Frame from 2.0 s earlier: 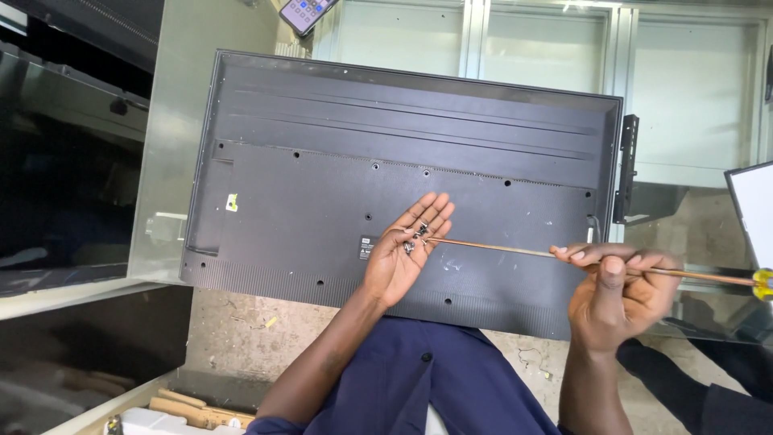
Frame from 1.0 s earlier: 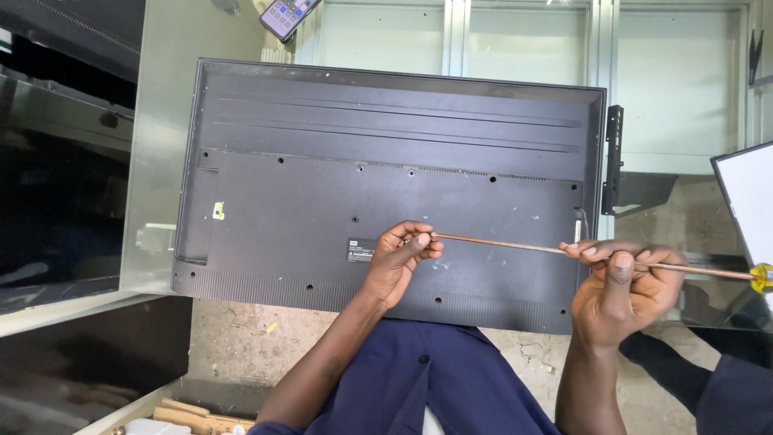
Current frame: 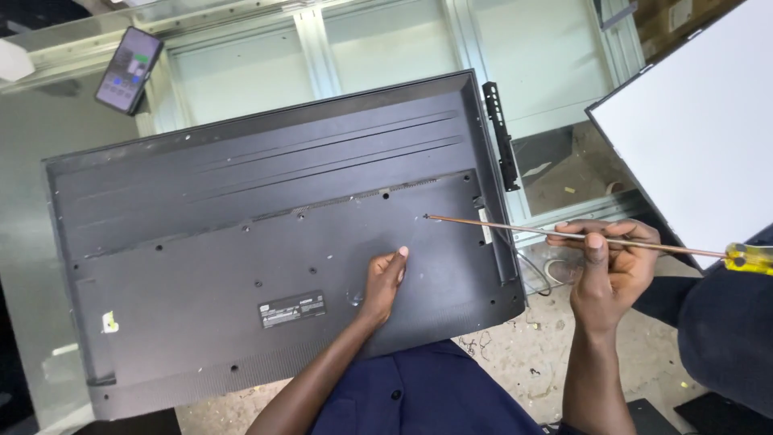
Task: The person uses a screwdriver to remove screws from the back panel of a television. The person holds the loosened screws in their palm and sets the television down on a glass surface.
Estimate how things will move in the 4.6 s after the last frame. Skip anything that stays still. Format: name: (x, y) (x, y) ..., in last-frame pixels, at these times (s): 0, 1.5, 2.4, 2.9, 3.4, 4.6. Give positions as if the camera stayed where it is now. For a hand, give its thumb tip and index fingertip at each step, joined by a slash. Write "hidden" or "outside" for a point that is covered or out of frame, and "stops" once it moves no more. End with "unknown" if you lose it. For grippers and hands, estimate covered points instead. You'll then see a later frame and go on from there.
long screwdriver with yellow and black handle: (622, 242) (588, 218) (559, 191) (554, 180) (535, 164) (578, 181)
small dark screw: (426, 216) hidden hidden hidden hidden (517, 176)
left hand: (404, 249)/(392, 278) (428, 259)/(409, 280) (427, 262)/(408, 281) (448, 227)/(432, 253) (497, 174)/(496, 176) (463, 334)/(444, 325)
right hand: (593, 233)/(608, 233) (514, 165)/(539, 196) (482, 167)/(527, 188) (487, 161)/(496, 169) (614, 202)/(558, 88) (604, 151)/(632, 152)

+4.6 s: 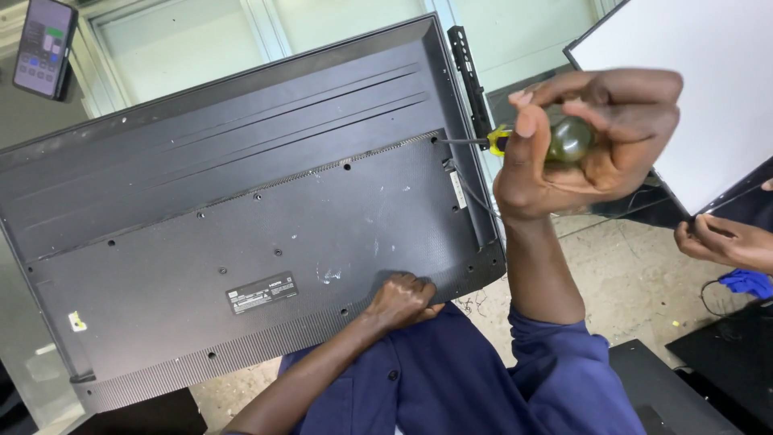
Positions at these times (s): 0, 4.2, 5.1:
long screwdriver with yellow and black handle: (507, 140) (284, 257) outside
handful of small screws: hidden (149, 381) (11, 434)
small dark screw: (435, 140) (275, 241) hidden
left hand: (442, 303)/(422, 295) (97, 383)/(142, 328) outside/(19, 391)
right hand: (535, 99)/(568, 97) (318, 279)/(322, 261) outside

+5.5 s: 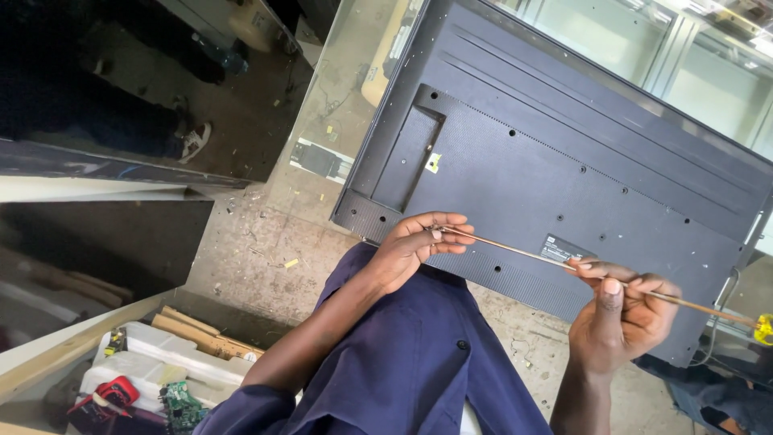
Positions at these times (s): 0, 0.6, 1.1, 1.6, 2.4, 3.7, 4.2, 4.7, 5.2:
long screwdriver with yellow and black handle: (628, 288) (629, 298) (620, 301) (615, 300) (685, 355) (617, 372) (589, 379) (595, 367) (612, 368)
small dark screw: (438, 228) (437, 233) (435, 231) (438, 240) (525, 251) (544, 262) (537, 265) (522, 265) (505, 261)
left hand: (444, 230)/(465, 220) (441, 232)/(451, 222) (442, 237)/(450, 225) (440, 243)/(449, 235) (492, 251)/(499, 253) (484, 269)/(455, 278) (510, 289)/(504, 282) (515, 294)/(530, 287) (523, 307)/(534, 289)
right hand: (612, 277)/(633, 287) (603, 285)/(623, 295) (604, 293)/(622, 302) (602, 290)/(620, 298) (666, 343)/(677, 348) (570, 305)/(568, 305) (560, 303)/(565, 333) (548, 306)/(551, 309) (556, 319)/(559, 316)

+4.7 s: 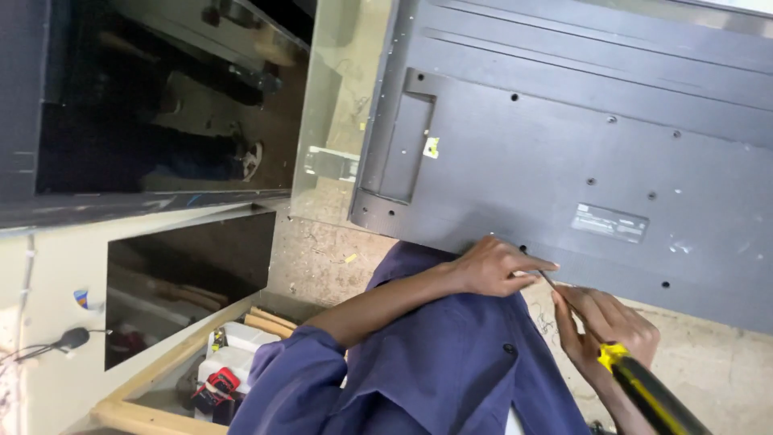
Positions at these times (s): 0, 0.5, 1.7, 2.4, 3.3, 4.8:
long screwdriver with yellow and black handle: (612, 356) (629, 358) (602, 343) (684, 412) (684, 400) outside
handful of small screws: hidden hidden (436, 228) (475, 240) (473, 246) hidden
left hand: (538, 277)/(555, 267) (547, 290)/(560, 269) (443, 212)/(460, 211) (468, 212)/(515, 207) (484, 229)/(498, 244) (737, 321)/(710, 321)
right hand: (555, 291)/(559, 294) (564, 305)/(568, 301) (623, 381)/(669, 363) (684, 412)/(711, 431) (668, 386)/(688, 402) outside

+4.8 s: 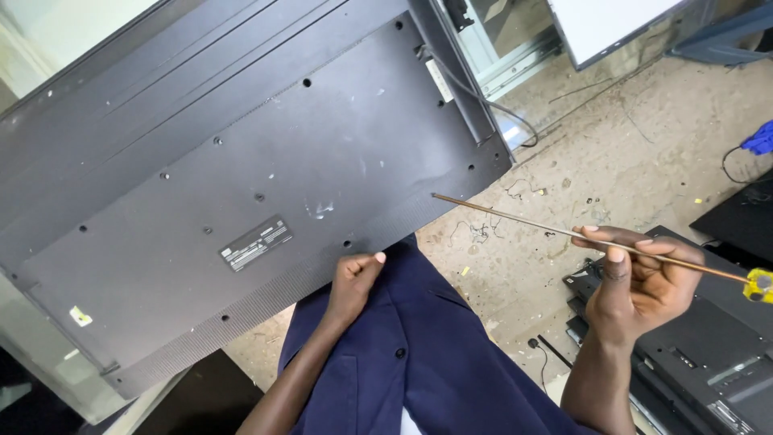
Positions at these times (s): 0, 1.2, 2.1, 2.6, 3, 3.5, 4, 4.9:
long screwdriver with yellow and black handle: (634, 251) (628, 225) (591, 235) (604, 229) (579, 229) (579, 228) (586, 208) (613, 187)
small dark screw: (434, 195) (488, 147) (489, 153) (492, 152) (490, 155) (491, 160) (483, 167) (462, 185)
left hand: (381, 254)/(355, 277) (425, 233)/(408, 254) (425, 233)/(407, 254) (426, 231)/(407, 253) (427, 232)/(407, 254) (485, 202)/(474, 195) (502, 178)/(498, 190) (521, 315)/(524, 310)
right hand: (619, 245)/(644, 251) (550, 185)/(549, 185) (526, 182)/(556, 214) (540, 183)/(542, 191) (522, 179)/(549, 205) (525, 180)/(551, 209) outside/(644, 139) (691, 184)/(680, 167)

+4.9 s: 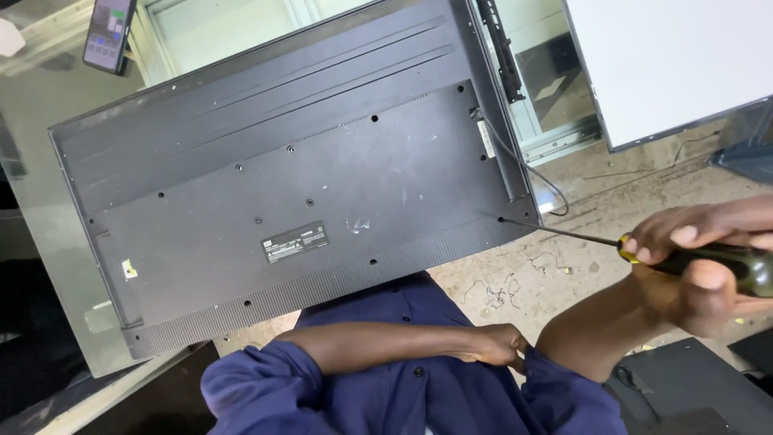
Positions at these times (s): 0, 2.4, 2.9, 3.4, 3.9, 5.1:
long screwdriver with yellow and black handle: (634, 249) (635, 280) (585, 273) (548, 277) (547, 274) (485, 295)
small dark screw: hidden hidden hidden (364, 265) (365, 268) (341, 272)
left hand: (528, 374)/(532, 371) (352, 245)/(373, 281) (371, 257)/(370, 266) (365, 263)/(384, 258) (363, 264)/(386, 264) (341, 280)/(330, 298)
right hand: (703, 257)/(696, 242) (699, 280)/(663, 253) (608, 278)/(630, 278) (549, 273)/(567, 273) (548, 275)/(567, 271) (452, 290)/(460, 287)

